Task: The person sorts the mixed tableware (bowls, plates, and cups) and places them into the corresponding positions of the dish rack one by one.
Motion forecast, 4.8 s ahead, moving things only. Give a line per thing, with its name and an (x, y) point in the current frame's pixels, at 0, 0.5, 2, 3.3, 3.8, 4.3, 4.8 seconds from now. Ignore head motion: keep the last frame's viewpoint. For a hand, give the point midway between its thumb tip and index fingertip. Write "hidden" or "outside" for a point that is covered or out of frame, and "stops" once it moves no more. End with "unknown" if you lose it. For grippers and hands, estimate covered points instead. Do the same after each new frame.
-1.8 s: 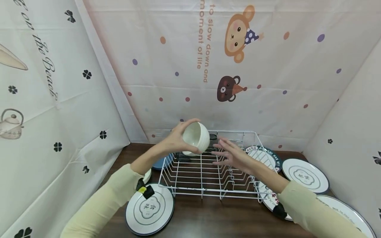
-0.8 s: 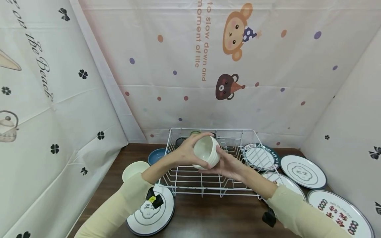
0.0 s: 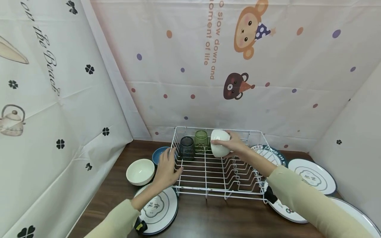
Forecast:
small white ribbed bowl: (220, 143) (207, 153) (210, 156) (213, 158) stops
left hand: (180, 157) (176, 164) (177, 166) (174, 161) (164, 147) (170, 156) (167, 153)
right hand: (219, 136) (204, 152) (206, 160) (273, 153) stops

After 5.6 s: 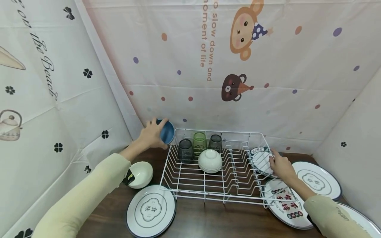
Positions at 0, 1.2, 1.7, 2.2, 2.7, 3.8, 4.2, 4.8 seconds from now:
blue bowl: (164, 132) (199, 156) (213, 159) (211, 160) (209, 160) (185, 180) (184, 182) (185, 179)
left hand: (169, 133) (206, 159) (218, 162) (217, 163) (186, 148) (171, 150) stops
right hand: (276, 155) (239, 152) (220, 155) (217, 153) (211, 151) (182, 183) (180, 187) (180, 183)

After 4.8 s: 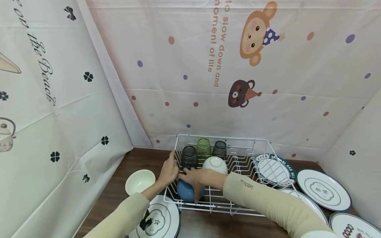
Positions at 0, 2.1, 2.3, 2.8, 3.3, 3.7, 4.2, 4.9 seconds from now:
larger cream bowl: (141, 182) (141, 182) (141, 182) (141, 182) (142, 183) (142, 183) (144, 168) (177, 154)
left hand: (175, 157) (176, 155) (175, 155) (152, 166) (151, 184) (152, 183) (154, 167) (183, 154)
right hand: (185, 193) (279, 163) stops

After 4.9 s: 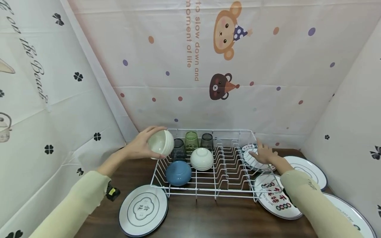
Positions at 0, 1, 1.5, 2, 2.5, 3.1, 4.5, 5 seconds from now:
larger cream bowl: (160, 143) (184, 146) (188, 149) (203, 146) (208, 158) (202, 175) (202, 183) (203, 183)
left hand: (165, 144) (186, 146) (189, 149) (159, 130) (164, 144) (164, 149) stops

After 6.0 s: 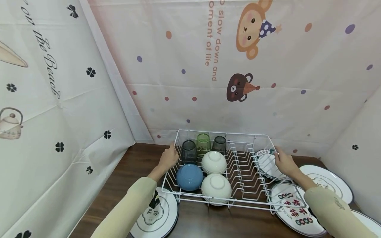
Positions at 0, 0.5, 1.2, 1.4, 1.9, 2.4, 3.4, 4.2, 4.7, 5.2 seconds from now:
white plate with dark rim and flower-shaped emblem: (153, 214) (153, 214) (152, 212) (151, 207) (143, 180) (144, 141) (197, 139) (211, 146) (216, 149) (231, 134)
right hand: (278, 151) (279, 151) (279, 156) (278, 156) (278, 157) (278, 156) (274, 149) (234, 149) (239, 150) (254, 132)

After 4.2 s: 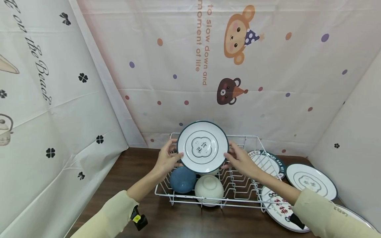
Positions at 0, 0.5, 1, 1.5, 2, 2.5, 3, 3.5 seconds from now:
white plate with dark rim and flower-shaped emblem: (202, 147) (208, 149) (222, 135) (239, 127) (236, 135) (235, 139) (235, 144) (235, 147)
left hand: (183, 149) (189, 151) (175, 145) (168, 155) stops
right hand: (225, 150) (229, 150) (243, 133) (258, 120) (250, 123) (247, 127) (243, 131) (242, 134)

